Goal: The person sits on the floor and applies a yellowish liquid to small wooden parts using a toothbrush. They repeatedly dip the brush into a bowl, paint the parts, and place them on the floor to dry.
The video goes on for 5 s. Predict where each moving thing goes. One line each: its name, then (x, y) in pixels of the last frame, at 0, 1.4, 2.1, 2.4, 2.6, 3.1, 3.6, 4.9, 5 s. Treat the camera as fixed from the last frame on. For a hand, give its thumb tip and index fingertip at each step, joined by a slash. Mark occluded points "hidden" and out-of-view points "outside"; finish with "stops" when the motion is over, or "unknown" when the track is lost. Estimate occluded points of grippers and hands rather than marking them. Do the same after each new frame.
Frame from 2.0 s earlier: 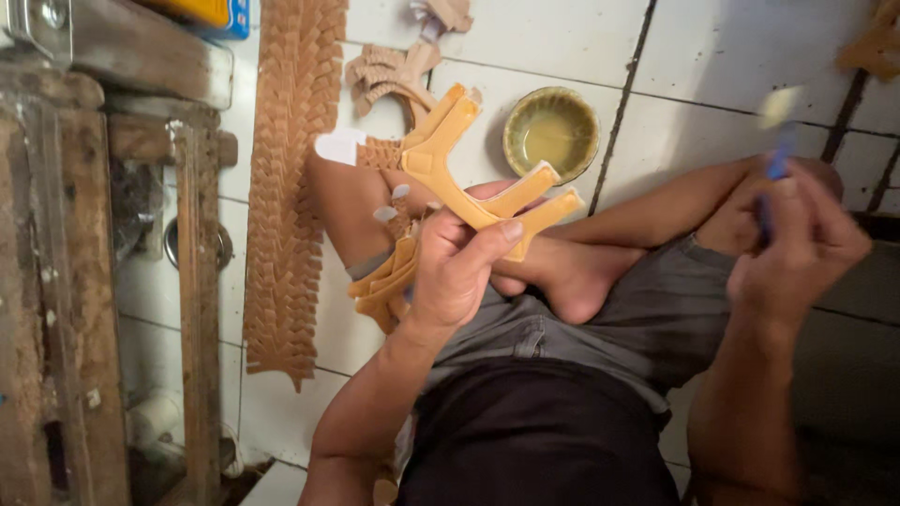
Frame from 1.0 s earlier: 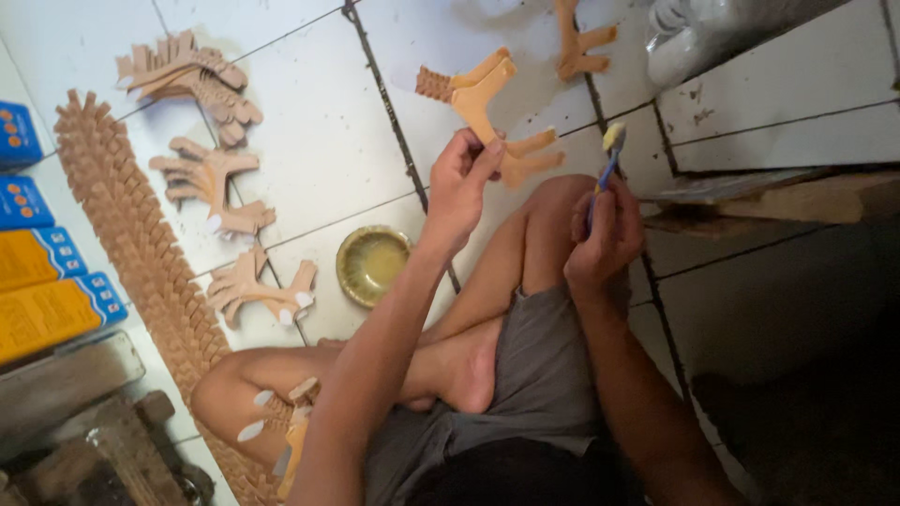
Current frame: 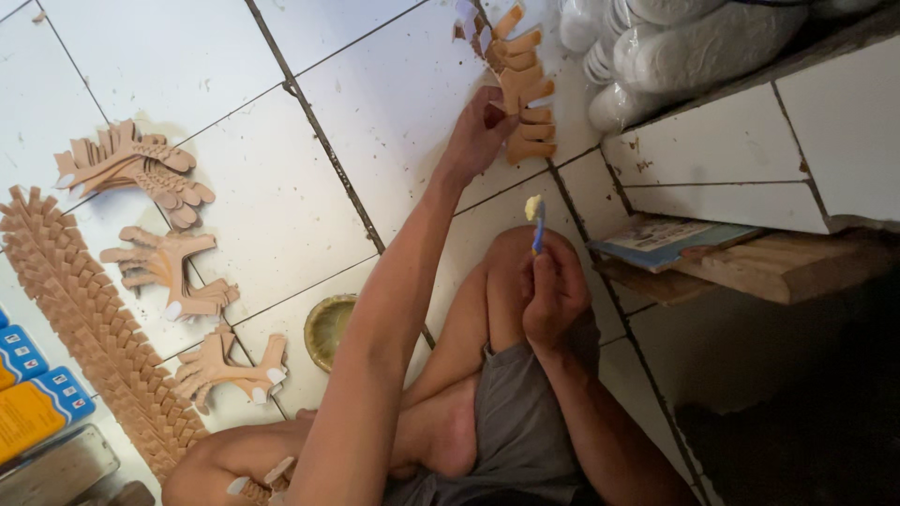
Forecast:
blue toothbrush: (537, 235) (534, 189) (496, 247) (380, 384) (369, 468) (351, 472) (405, 432) (438, 278) (438, 278)
bunch of tan branched strap pieces: (517, 110) (494, 150) stops
bunch of tan branched strap pieces: (270, 488) (270, 488) outside outside outside (352, 497) (321, 464) outside outside
left hand: (515, 116)/(509, 100) outside outside outside outside outside outside outside outside
right hand: (547, 258)/(537, 237) (545, 220)/(540, 213) (502, 256)/(493, 247) (393, 399)/(384, 387) (359, 486)/(348, 468) (345, 492)/(336, 466) (385, 453)/(387, 438) (447, 287)/(449, 276) (460, 290)/(452, 280)

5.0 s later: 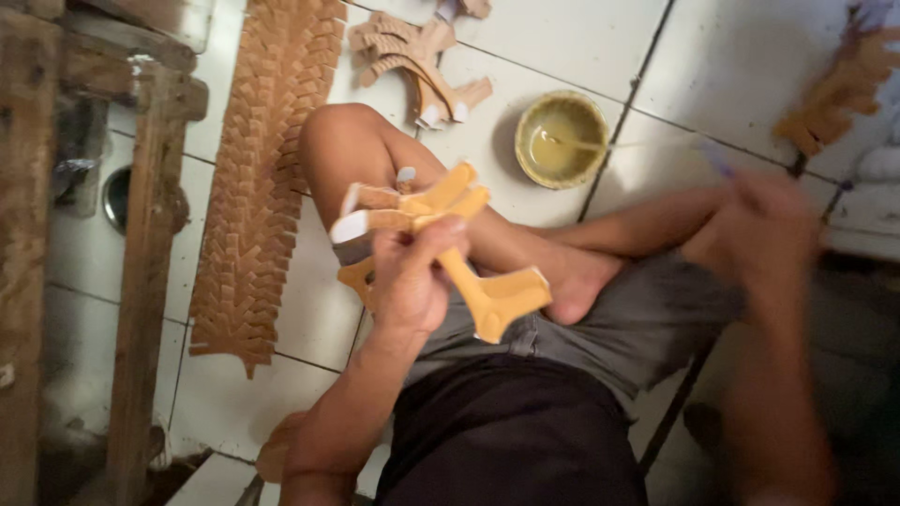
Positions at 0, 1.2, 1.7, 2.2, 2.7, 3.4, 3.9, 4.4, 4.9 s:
blue toothbrush: (720, 163) (681, 221) (623, 233) (642, 242) (657, 196) (638, 226) (620, 240) (614, 188) (579, 157)
bunch of tan branched strap pieces: (453, 256) (532, 254) (536, 258) (536, 261) (538, 262) (495, 221) (500, 235) (482, 232) (420, 218)
left hand: (459, 220)/(446, 214) (552, 230)/(554, 176) (558, 234)/(554, 180) (562, 237)/(560, 187) (558, 235)/(556, 186) (556, 260)/(562, 224) (557, 269)/(571, 232) (538, 265)/(552, 222) (483, 232)/(481, 188)
right hand: (730, 186)/(731, 174) (692, 241)/(690, 219) (650, 247)/(649, 225) (656, 252)/(659, 229) (681, 226)/(679, 203) (650, 255)/(650, 224) (653, 252)/(651, 230) (631, 210)/(630, 193) (604, 180)/(604, 170)

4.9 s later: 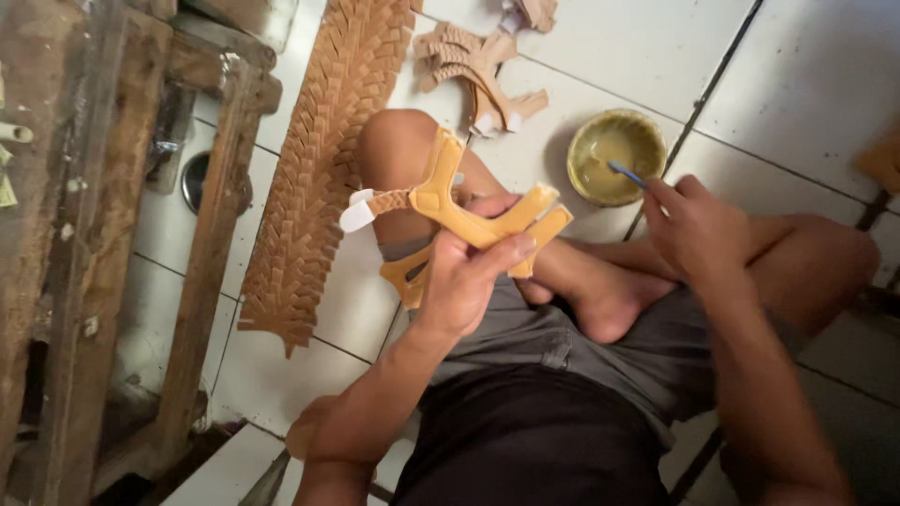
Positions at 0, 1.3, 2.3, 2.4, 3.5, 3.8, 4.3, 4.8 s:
blue toothbrush: (633, 177) (856, 220) (718, 264) (713, 261) (732, 259) outside outside (898, 254)
bunch of tan branched strap pieces: (468, 225) (515, 207) (617, 175) (613, 175) (603, 189) (617, 173) (791, 125) (878, 110)
left hand: (529, 245)/(530, 201) (597, 234)/(598, 189) (670, 174)/(687, 168) (666, 174)/(684, 169) (620, 181)/(638, 171) (657, 158)/(657, 144) (850, 112)/(846, 98) outside
right hand: (657, 202)/(658, 192) (848, 246)/(829, 239) (684, 249)/(689, 243) (684, 245)/(686, 242) (704, 254)/(708, 241) (898, 271)/outside outside/(888, 247) (888, 258)/(866, 242)

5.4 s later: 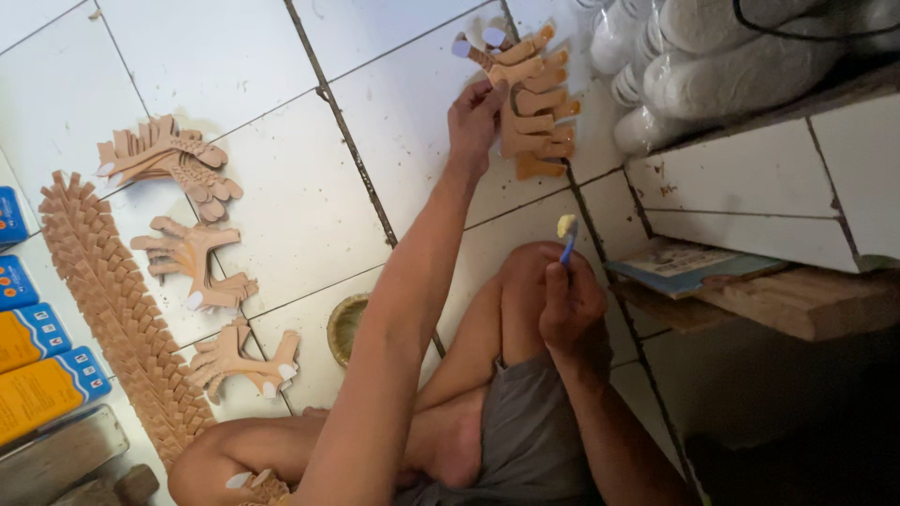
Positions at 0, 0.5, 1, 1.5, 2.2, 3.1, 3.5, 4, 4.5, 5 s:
blue toothbrush: (567, 250) (565, 250) (573, 237) (589, 208) (541, 241) (355, 468) (350, 491) (338, 492) (407, 436) (396, 376)
bunch of tan branched strap pieces: (515, 101) (515, 102) (533, 116) stops
bunch of tan branched strap pieces: (264, 489) (264, 489) (264, 489) (264, 489) outside outside (339, 505) (347, 496) (327, 458) (328, 434)
left hand: (502, 79)/(505, 79) (506, 82)/(508, 81) (472, 173)/(461, 152) outside outside outside outside (306, 505)/(336, 482) outside/(247, 494) (272, 504)/(256, 488)
right hand: (558, 265)/(546, 252) (557, 263)/(547, 249) (566, 255)/(552, 244) (584, 228)/(576, 251) (547, 236)/(532, 225) (344, 489)/(337, 480) (330, 495)/(322, 499) (327, 496)/(314, 491) (382, 451)/(388, 444) (395, 385)/(388, 381)

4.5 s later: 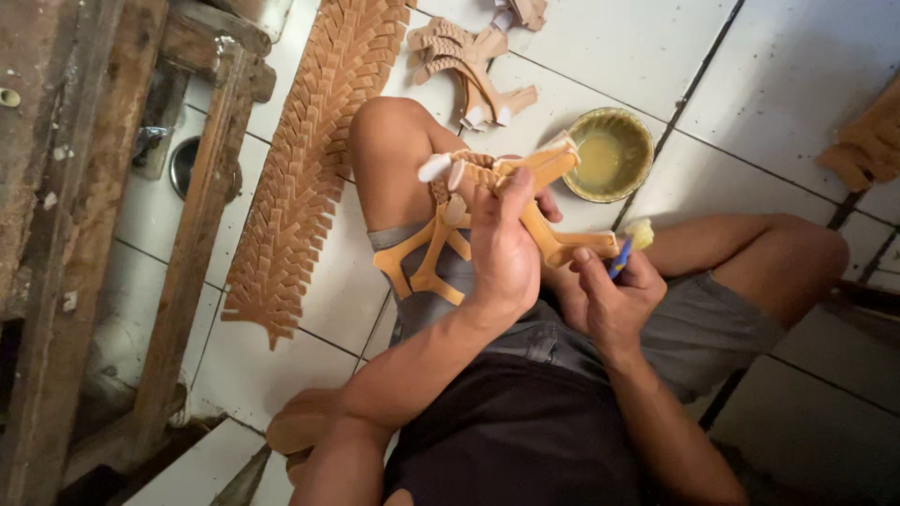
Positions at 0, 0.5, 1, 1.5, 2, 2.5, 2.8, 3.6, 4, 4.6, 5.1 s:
blue toothbrush: (623, 256) (639, 210) (628, 171) (791, 239) (661, 211) (716, 219) (650, 235) (744, 199) (748, 236) (668, 237) (651, 238)
bunch of tan branched strap pieces: (530, 214) (525, 200) (482, 234) (562, 248) (558, 255) (552, 248) (563, 248) (559, 245) (567, 246) (535, 225) (530, 221)
left hand: (519, 174)/(528, 167) (517, 196)/(507, 173) (488, 224)/(482, 183) (578, 233)/(583, 203) (582, 237)/(598, 204) (573, 228)/(575, 187) (586, 230)/(591, 182) (586, 234)/(594, 186) (589, 233)/(592, 190) (595, 268)/(605, 238) (584, 264)/(592, 222)
right hand: (584, 249)/(588, 249) (634, 214)/(618, 208) (640, 184)/(646, 185) (795, 267)/(794, 247) (674, 240)/(677, 214) (720, 246)/(721, 220) (672, 257)/(670, 232) (746, 225)/(746, 208) (724, 262)/(720, 233) (657, 253)/(658, 230) (674, 259)/(675, 234)

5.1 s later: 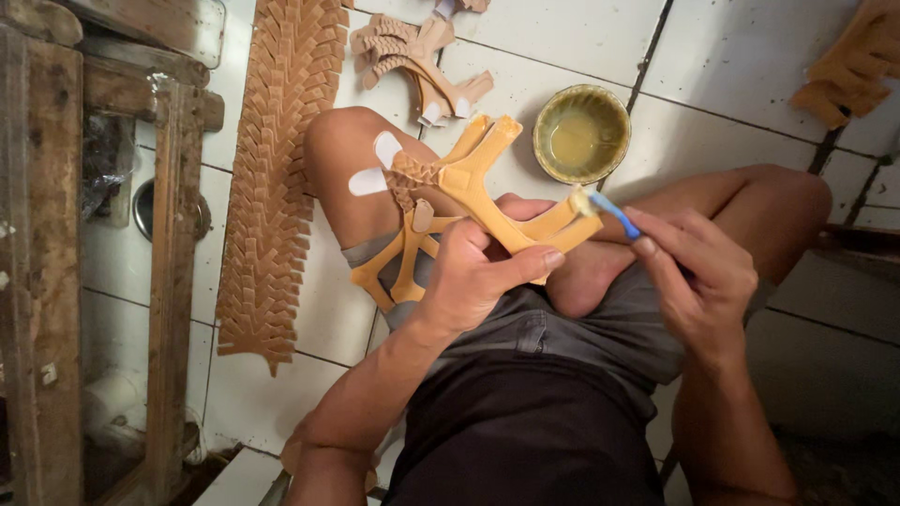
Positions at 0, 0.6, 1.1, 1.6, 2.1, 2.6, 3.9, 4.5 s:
blue toothbrush: (619, 218) (671, 218) (623, 206) (757, 201) (751, 160) (858, 164) (850, 154) (774, 133)
bunch of tan branched strap pieces: (495, 218) (473, 211) (477, 213) (506, 190) (524, 183) (678, 66) (786, 54) (703, 82)
left hand: (552, 257)/(556, 211) (539, 243)/(541, 197) (542, 239)/(544, 193) (571, 224)/(572, 176) (575, 217)/(575, 178) (695, 134)/(691, 92) (749, 114)/(773, 83) (663, 139)/(704, 107)
right hand: (645, 236)/(641, 210) (685, 232)/(681, 210) (654, 225)/(656, 203) (775, 209)/(763, 199) (764, 184)/(768, 165) (849, 184)/(834, 168) (837, 182)/(840, 164) (782, 147)/(787, 131)

